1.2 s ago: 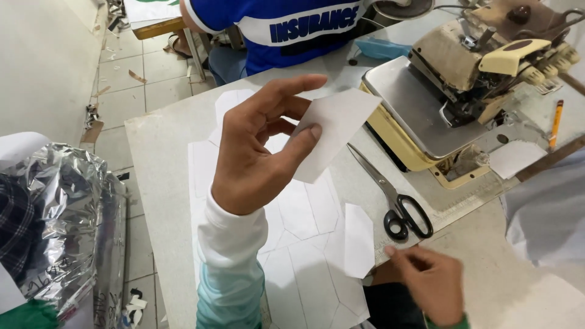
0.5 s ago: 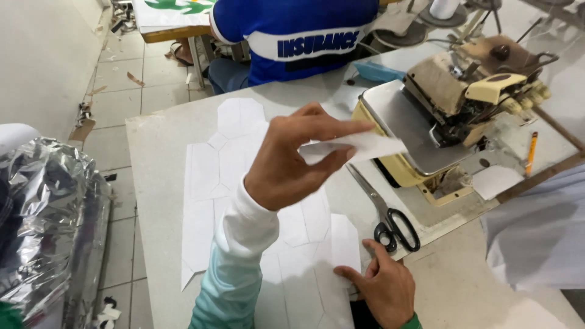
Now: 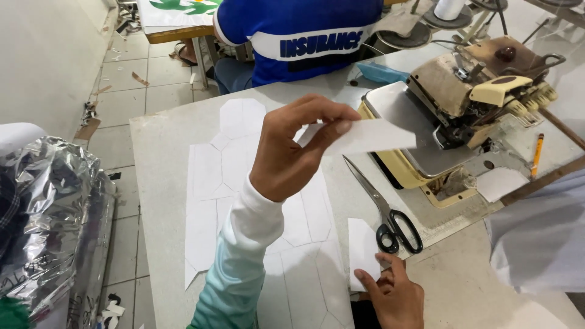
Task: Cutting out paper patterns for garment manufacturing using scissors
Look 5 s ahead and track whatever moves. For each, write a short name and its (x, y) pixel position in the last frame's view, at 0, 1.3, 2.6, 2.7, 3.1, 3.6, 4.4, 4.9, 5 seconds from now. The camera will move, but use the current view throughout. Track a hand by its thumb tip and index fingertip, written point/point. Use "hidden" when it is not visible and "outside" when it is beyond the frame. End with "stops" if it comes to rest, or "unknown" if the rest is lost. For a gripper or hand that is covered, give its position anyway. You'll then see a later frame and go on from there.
white paper pattern piece: (362, 137) (450, 201) (481, 218) (481, 218) (473, 213) (469, 210) (466, 209) stops
white paper pattern piece: (363, 253) (463, 206) (491, 219) (491, 219) (483, 214) (481, 211) (479, 210) stops
left hand: (350, 123)/(355, 118) (426, 209)/(449, 153) (432, 196)/(452, 183) (433, 197)/(451, 183) (425, 185)/(443, 171) (424, 188)/(440, 174) (418, 187)/(432, 171) stops
right hand: (359, 272)/(380, 259) (481, 204)/(486, 221) (531, 225)/(547, 234) (533, 226)/(547, 234) (520, 240)/(549, 229) (510, 236)/(541, 227) (503, 235)/(532, 233) stops

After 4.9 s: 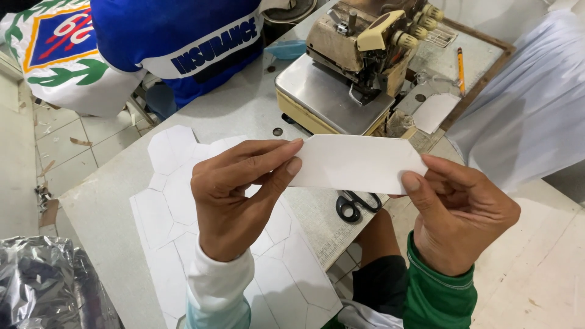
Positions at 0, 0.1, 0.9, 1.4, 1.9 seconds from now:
white paper pattern piece: (356, 164) (357, 163) (357, 167) (365, 217) (484, 188)
white paper pattern piece: (356, 164) (357, 163) (357, 167) (365, 217) (484, 188)
left hand: (298, 163)/(295, 147) (298, 163)/(295, 147) (293, 163)/(297, 149) (340, 202)/(357, 198) (340, 190)/(346, 175)
right hand: (406, 170)/(433, 157) (407, 170)/(433, 158) (414, 167)/(439, 157) (392, 223)/(391, 204) (488, 211)/(494, 206)

